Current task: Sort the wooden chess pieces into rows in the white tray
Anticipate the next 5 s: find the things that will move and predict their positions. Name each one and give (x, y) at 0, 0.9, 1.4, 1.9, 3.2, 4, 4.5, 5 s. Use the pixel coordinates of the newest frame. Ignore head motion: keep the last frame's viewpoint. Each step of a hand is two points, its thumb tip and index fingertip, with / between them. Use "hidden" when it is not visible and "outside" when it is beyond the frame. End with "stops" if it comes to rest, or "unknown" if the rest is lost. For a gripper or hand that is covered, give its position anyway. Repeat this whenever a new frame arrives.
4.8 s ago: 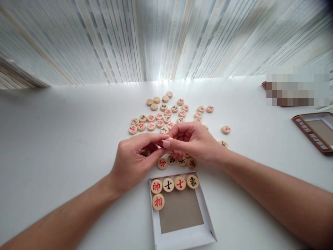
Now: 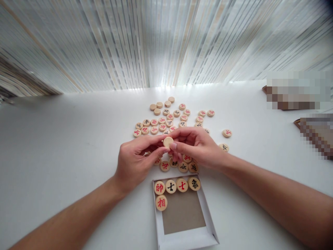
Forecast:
round wooden chess piece with black horse character: (169, 143) (170, 145) (170, 145) (169, 145) (166, 142) (175, 184) (183, 222) (174, 213)
left hand: (169, 148)/(169, 137) (170, 152)/(171, 140) (171, 152)/(172, 141) (165, 146)/(170, 141) (164, 146)/(169, 132) (173, 145)/(170, 133) (153, 159)/(160, 162) (161, 171)/(167, 178)
right hand: (165, 153)/(165, 146) (167, 155)/(169, 148) (165, 156)/(169, 149) (165, 154)/(165, 147) (166, 151)/(164, 141) (165, 153)/(162, 147) (187, 227)/(181, 228) (183, 220)/(180, 222)

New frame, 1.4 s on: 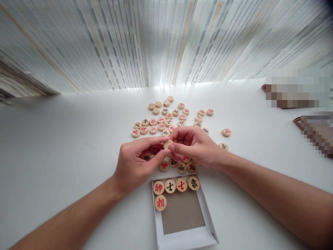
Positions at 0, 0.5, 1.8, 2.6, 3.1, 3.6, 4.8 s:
round wooden chess piece with black horse character: (169, 145) (168, 144) (164, 142) (174, 182) (182, 217) (174, 210) (174, 202)
left hand: (169, 151)/(171, 141) (163, 146)/(169, 140) (163, 146)/(168, 132) (171, 145)/(168, 132) (151, 159)/(158, 162) (160, 171)/(166, 178) (160, 171)/(166, 177)
right hand: (164, 156)/(168, 148) (164, 154)/(164, 147) (165, 150)/(162, 141) (163, 153)/(160, 147) (186, 227)/(180, 228) (182, 220)/(180, 222) (180, 221)/(175, 211)

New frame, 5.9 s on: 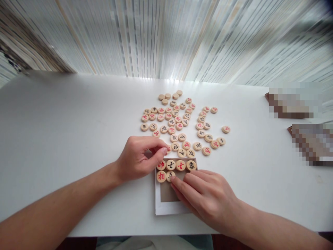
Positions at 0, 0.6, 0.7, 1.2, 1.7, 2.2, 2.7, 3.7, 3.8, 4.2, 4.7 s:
round wooden chess piece with black horse character: (185, 122) (185, 122) (185, 122) (185, 122) (185, 122) (185, 122) (187, 123) (166, 139) (167, 141) (172, 143) (172, 147)
left hand: (165, 148)/(168, 156) (164, 148)/(167, 155) (162, 145)/(165, 151) (133, 112)/(136, 116) (139, 117)/(141, 120) (146, 124)/(147, 126) (149, 127)/(150, 130) (170, 148)/(170, 140) (171, 147)/(170, 141) (171, 147)/(171, 139) (170, 150)/(172, 148)
right hand: (177, 185)/(173, 182) (178, 184)/(175, 183) (179, 183)/(177, 183) (221, 133)/(219, 146) (214, 114)/(213, 119) (200, 123)/(195, 121) (186, 128)/(183, 125) (167, 143)/(169, 134) (169, 146)/(171, 139) (171, 154)/(176, 144) (167, 155)/(172, 149)

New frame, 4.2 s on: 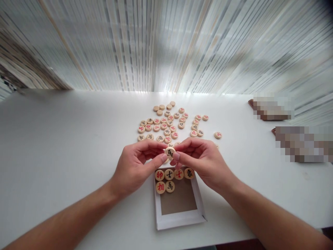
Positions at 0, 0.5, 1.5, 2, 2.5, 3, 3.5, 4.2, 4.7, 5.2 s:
round wooden chess piece with black horse character: (170, 153) (170, 156) (173, 160) (179, 161) (177, 159) (180, 162) (177, 163) (173, 160) (173, 158) (173, 154)
left hand: (170, 155)/(169, 148) (169, 158)/(171, 157) (176, 169)/(176, 157) (173, 169)/(183, 161) (173, 168)/(179, 155) (173, 169)/(184, 155) (173, 171)/(181, 158) (172, 160)/(179, 154) (174, 167)/(176, 153) (170, 161)/(174, 154)
right hand: (169, 163)/(174, 153) (166, 165)/(170, 157) (170, 172)/(168, 157) (168, 175)/(174, 166) (172, 167)/(174, 165) (168, 176)/(175, 166) (170, 181)/(175, 169) (168, 169)/(169, 162) (170, 163)/(170, 156) (168, 167)/(171, 153)

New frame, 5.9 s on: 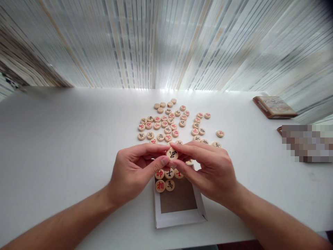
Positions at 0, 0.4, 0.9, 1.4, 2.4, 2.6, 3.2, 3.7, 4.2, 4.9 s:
left hand: (170, 160)/(174, 149) (172, 162)/(170, 148) (171, 159)/(172, 148) (168, 158)/(171, 148) (174, 160)/(170, 145) (171, 163)/(168, 149) (171, 159)/(170, 145) (169, 161)/(175, 144) (172, 155)/(176, 149) (175, 167)/(181, 149)
right hand: (172, 159)/(166, 149) (175, 158)/(164, 143) (172, 165)/(169, 147) (171, 165)/(169, 150) (177, 161)/(166, 153) (172, 160)/(169, 151) (175, 158)/(171, 149) (171, 165)/(171, 150) (173, 153)/(168, 147) (171, 160)/(175, 157)

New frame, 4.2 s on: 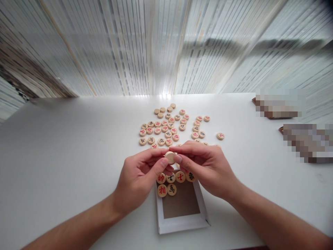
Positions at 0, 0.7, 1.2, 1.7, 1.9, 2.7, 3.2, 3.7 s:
round wooden chess piece with black horse character: (171, 158) (174, 162) (172, 160) (174, 165) (175, 167) stops
left hand: (171, 159)/(175, 154) (176, 171)/(180, 154) (173, 168)/(175, 153) (173, 172)/(184, 160) stops
right hand: (173, 158)/(168, 152) (171, 164)/(175, 161) (172, 172)/(172, 158) (168, 178)/(175, 168) (171, 169)/(177, 170) (170, 175)/(177, 170) (170, 178)/(176, 168) (171, 185)/(176, 167)

